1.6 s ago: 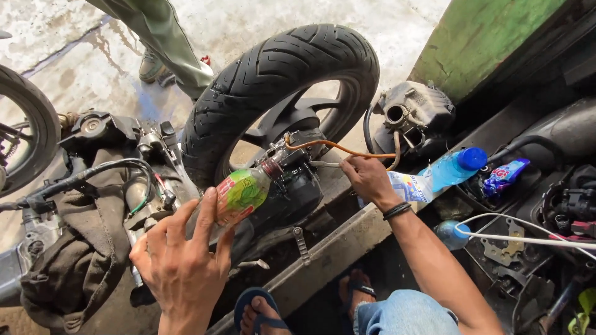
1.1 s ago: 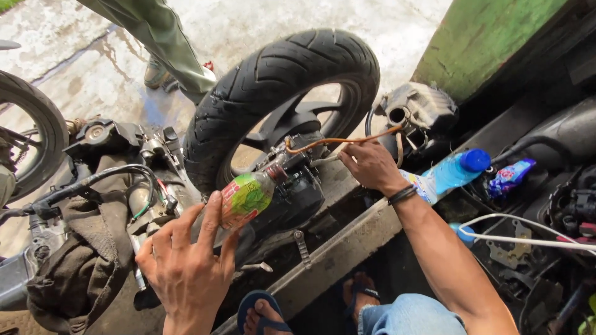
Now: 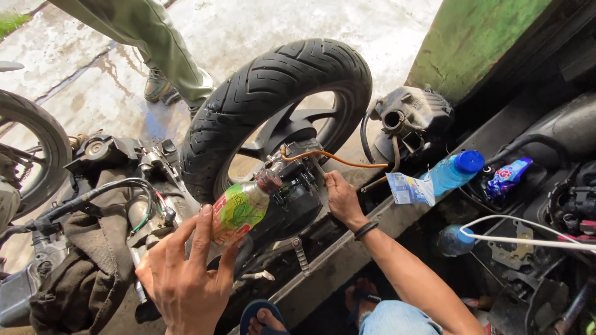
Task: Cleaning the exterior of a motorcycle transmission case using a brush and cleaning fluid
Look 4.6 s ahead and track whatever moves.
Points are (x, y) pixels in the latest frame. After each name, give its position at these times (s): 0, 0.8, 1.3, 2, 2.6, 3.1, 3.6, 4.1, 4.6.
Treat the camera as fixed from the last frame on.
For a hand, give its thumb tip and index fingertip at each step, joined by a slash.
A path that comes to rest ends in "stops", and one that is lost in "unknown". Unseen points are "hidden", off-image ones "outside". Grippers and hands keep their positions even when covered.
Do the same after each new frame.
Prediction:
plastic bottle with green label: (238, 210) (245, 213) (246, 210) (243, 214) (244, 213) (241, 179) (248, 176) (250, 170) (247, 178)
small cleaning brush: (320, 171) (320, 173) (319, 168) (315, 149) (325, 143) (341, 153) (316, 145) (311, 148) (308, 150)
left hand: (236, 238)/(206, 210) (243, 236)/(214, 210) (240, 232)/(213, 212) (233, 238)/(210, 215) (226, 241)/(211, 215) (227, 215)/(218, 169) (234, 205)/(228, 165) (227, 189)/(235, 164) (228, 203)/(233, 171)
right hand: (327, 175)/(327, 185) (333, 172)/(329, 185) (331, 174)/(330, 186) (327, 153)/(336, 168) (340, 146)/(348, 157) (361, 158)/(367, 166) (333, 145)/(339, 164) (328, 155)/(333, 172) (320, 148)/(333, 158)

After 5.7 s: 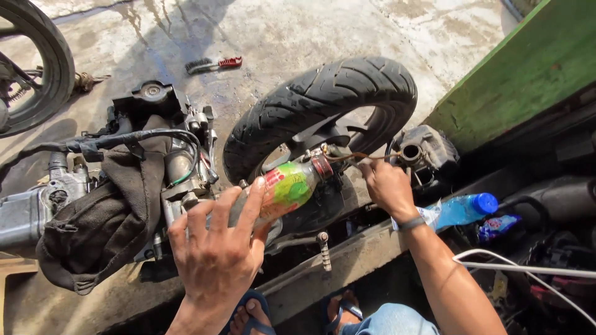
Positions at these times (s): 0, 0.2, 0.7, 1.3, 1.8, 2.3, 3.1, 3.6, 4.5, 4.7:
plastic bottle with green label: (282, 189) (290, 191) (290, 184) (315, 175) (310, 180) (306, 171) (308, 170) (309, 166) (306, 173) (301, 169)
small cleaning brush: (348, 157) (345, 157) (356, 167) (359, 170) (358, 171) (357, 168) (352, 160) stops
left hand: (240, 231)/(256, 187) (256, 226)/(267, 187) (266, 214)/(268, 178) (288, 207)/(287, 164) (301, 210)/(283, 168) (295, 202)/(277, 163) (282, 208)/(282, 159) (301, 197)/(284, 158) (292, 203)/(280, 162) (292, 199)/(275, 158)
right hand: (365, 163)/(368, 173) (357, 156)/(364, 174) (371, 169)/(376, 189) (362, 175)/(364, 184) (358, 166)/(361, 178) (362, 171)/(366, 188) (366, 168)/(360, 175) (366, 165)/(366, 176) (369, 166)/(364, 173) (369, 166)/(366, 170)

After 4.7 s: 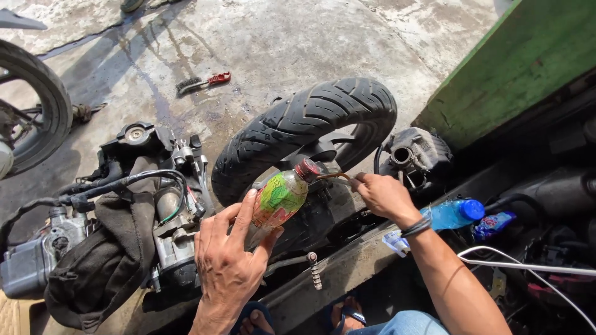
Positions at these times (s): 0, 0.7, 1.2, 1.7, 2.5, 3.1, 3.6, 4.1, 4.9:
right hand: (354, 179)/(353, 180) (346, 164)/(354, 163) (349, 164)/(354, 162) (352, 164)/(357, 164) (348, 164)/(351, 162) (338, 171)/(347, 171) (336, 172)/(352, 167) (348, 171)/(359, 164) (342, 171)/(352, 171)

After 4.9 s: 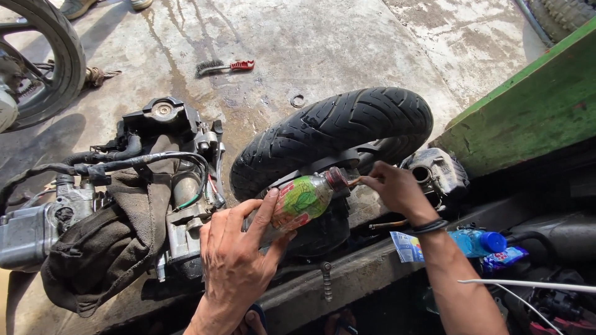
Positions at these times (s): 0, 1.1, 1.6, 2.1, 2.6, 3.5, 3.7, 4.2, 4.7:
left hand: (293, 231)/(273, 192) (291, 231)/(275, 190) (282, 232)/(271, 192) (283, 234)/(267, 193) (287, 230)/(269, 192) (289, 229)/(270, 190) (285, 228)/(270, 192) (280, 230)/(266, 191) (287, 229)/(270, 193)
right hand: (362, 182)/(372, 184) (356, 184)/(368, 187) (362, 182)/(372, 188) (368, 180)/(370, 182) (354, 182)/(359, 180) (356, 182)/(362, 177) (356, 181)/(359, 176) (369, 181)/(375, 175) (361, 183)/(368, 181)

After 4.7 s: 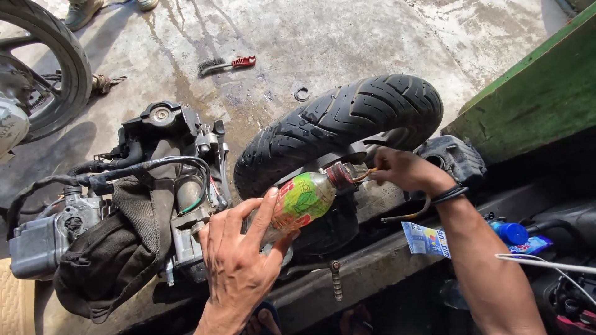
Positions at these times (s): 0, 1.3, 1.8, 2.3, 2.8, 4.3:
plastic bottle with green label: (301, 201) (307, 205) (312, 207) (309, 207) (289, 201) (298, 205)
small cleaning brush: (364, 175) (374, 175) (381, 177) (384, 179) (364, 171) (371, 177)
left hand: (292, 229)/(271, 193) (299, 233)/(279, 197) (305, 235)/(283, 198) (302, 233)/(281, 197) (288, 230)/(260, 194) (293, 233)/(270, 198)
right hand: (370, 176)/(378, 173) (377, 179)/(384, 177) (392, 177)/(396, 177) (400, 180)/(401, 182) (386, 177)/(381, 186) (387, 174)/(385, 188)

